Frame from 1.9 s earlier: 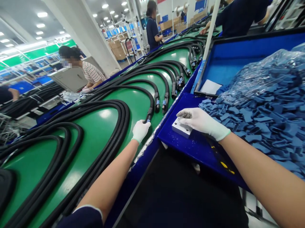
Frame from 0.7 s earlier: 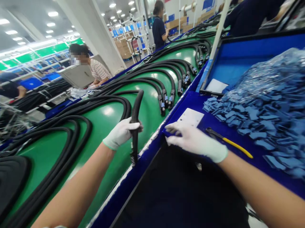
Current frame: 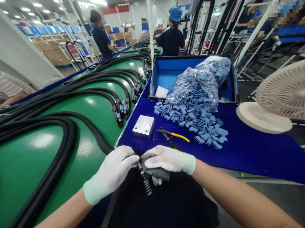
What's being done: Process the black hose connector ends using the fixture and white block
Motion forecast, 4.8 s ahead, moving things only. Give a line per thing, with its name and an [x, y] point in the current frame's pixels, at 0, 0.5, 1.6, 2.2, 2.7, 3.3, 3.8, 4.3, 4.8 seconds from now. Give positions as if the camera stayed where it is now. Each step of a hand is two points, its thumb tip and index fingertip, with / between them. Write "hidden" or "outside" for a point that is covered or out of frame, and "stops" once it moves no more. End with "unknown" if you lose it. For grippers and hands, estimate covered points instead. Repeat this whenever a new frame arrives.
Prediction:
black corrugated hose: [98, 135] [93, 135] [97, 129] [101, 129] [100, 127] [101, 142] [113, 125] [87, 75] [111, 73]
yellow-handled pliers: [173, 137] [165, 135] [156, 140] [158, 140] [164, 141] [172, 143] stops
small blue plastic clip: hidden hidden hidden hidden hidden hidden hidden [173, 119] [159, 122]
left hand: [131, 159]/[137, 158] [138, 139]/[140, 134] [145, 130]/[145, 123] [153, 125]/[156, 120] [153, 122]/[151, 113] [160, 145]/[167, 141] [155, 147]/[154, 149] [130, 103]/[128, 102] [137, 103]/[135, 105]
right hand: [147, 163]/[145, 165] [169, 143]/[169, 143] [158, 149]/[159, 152] [157, 147]/[158, 146] unknown

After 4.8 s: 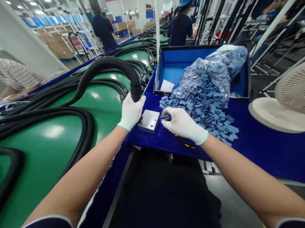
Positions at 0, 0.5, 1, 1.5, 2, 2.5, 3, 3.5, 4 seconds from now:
black corrugated hose: [117, 63] [116, 63] [98, 74] [104, 85] stops
black corrugated hose: [90, 125] [90, 125] [90, 125] [88, 128] [102, 123] [80, 104] [104, 127] [111, 122] [115, 120]
yellow-handled pliers: [186, 142] [186, 142] [186, 142] [186, 142] [186, 142] [186, 142] [177, 131] [170, 137] [169, 138]
small blue plastic clip: [165, 117] [142, 110] [124, 113] [125, 108] stops
left hand: [144, 97]/[141, 98] [143, 99]/[143, 95] [120, 96]/[121, 99] [86, 170]/[81, 162] [90, 163]/[87, 161] [98, 118]/[99, 114] [141, 143]/[143, 137] [151, 129]/[148, 123] [152, 122]/[155, 119]
right hand: [165, 119]/[162, 117] [139, 115]/[147, 116] [138, 116]/[145, 116] [141, 116]/[145, 116] [142, 116]/[145, 116] [122, 164]/[117, 146] [175, 140]/[182, 137] [174, 145]/[161, 147] [168, 143]/[168, 145]

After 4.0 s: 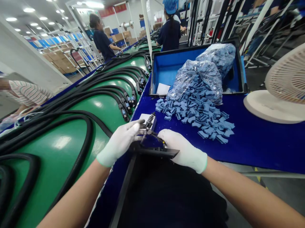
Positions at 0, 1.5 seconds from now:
black corrugated hose: [102, 127] [111, 130]
yellow-handled pliers: [160, 140] [189, 132]
left hand: [144, 125]/[149, 123] [161, 139]/[169, 135]
right hand: [161, 144]/[162, 147] [166, 148]/[162, 123]

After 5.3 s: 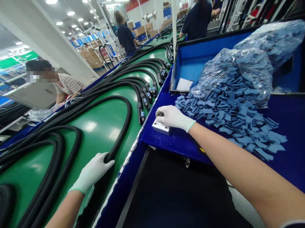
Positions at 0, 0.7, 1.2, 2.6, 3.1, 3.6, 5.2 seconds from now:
black corrugated hose: [127, 120] [97, 102] [121, 123] [126, 118] [127, 116] [132, 119] [137, 125]
yellow-handled pliers: [201, 149] [201, 149] [201, 149] [175, 136] [178, 134] hidden [199, 149]
left hand: [114, 158]/[109, 153] [116, 112]/[119, 115] [152, 149]/[159, 148] [164, 132]/[166, 129] [172, 121]/[175, 116] [173, 119]/[173, 115] [147, 132]/[153, 129]
right hand: [158, 118]/[157, 118] [132, 164]/[131, 150] [170, 153]/[174, 158] [184, 151]/[172, 139] [183, 143]/[176, 140] unknown

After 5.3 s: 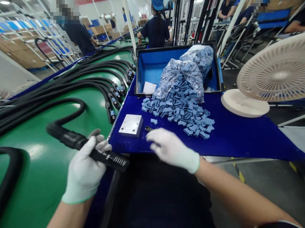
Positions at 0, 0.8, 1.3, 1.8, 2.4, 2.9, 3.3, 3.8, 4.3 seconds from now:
black corrugated hose: [57, 130] [73, 75] [84, 68] [83, 73] [74, 102] [89, 90] [85, 93] [70, 93] [70, 93]
bunch of black hoses: outside outside outside outside outside outside outside outside [28, 161]
small blue plastic clip: hidden [156, 117] [119, 119] [112, 118] [79, 137] [101, 123] [98, 125] stops
left hand: [100, 139]/[100, 132] [115, 102]/[113, 99] [120, 105]/[119, 102] [115, 103]/[116, 106] [87, 118]/[86, 119] [97, 115]/[97, 115] [99, 129]/[99, 125] outside [48, 190]/[23, 195]
right hand: [153, 146]/[147, 144] [158, 121]/[154, 115] [122, 122]/[127, 124] [115, 123]/[124, 123] [132, 131]/[132, 129] [140, 136]/[139, 134] [160, 130]/[158, 131] [154, 135]/[152, 134] [151, 138]/[150, 136]

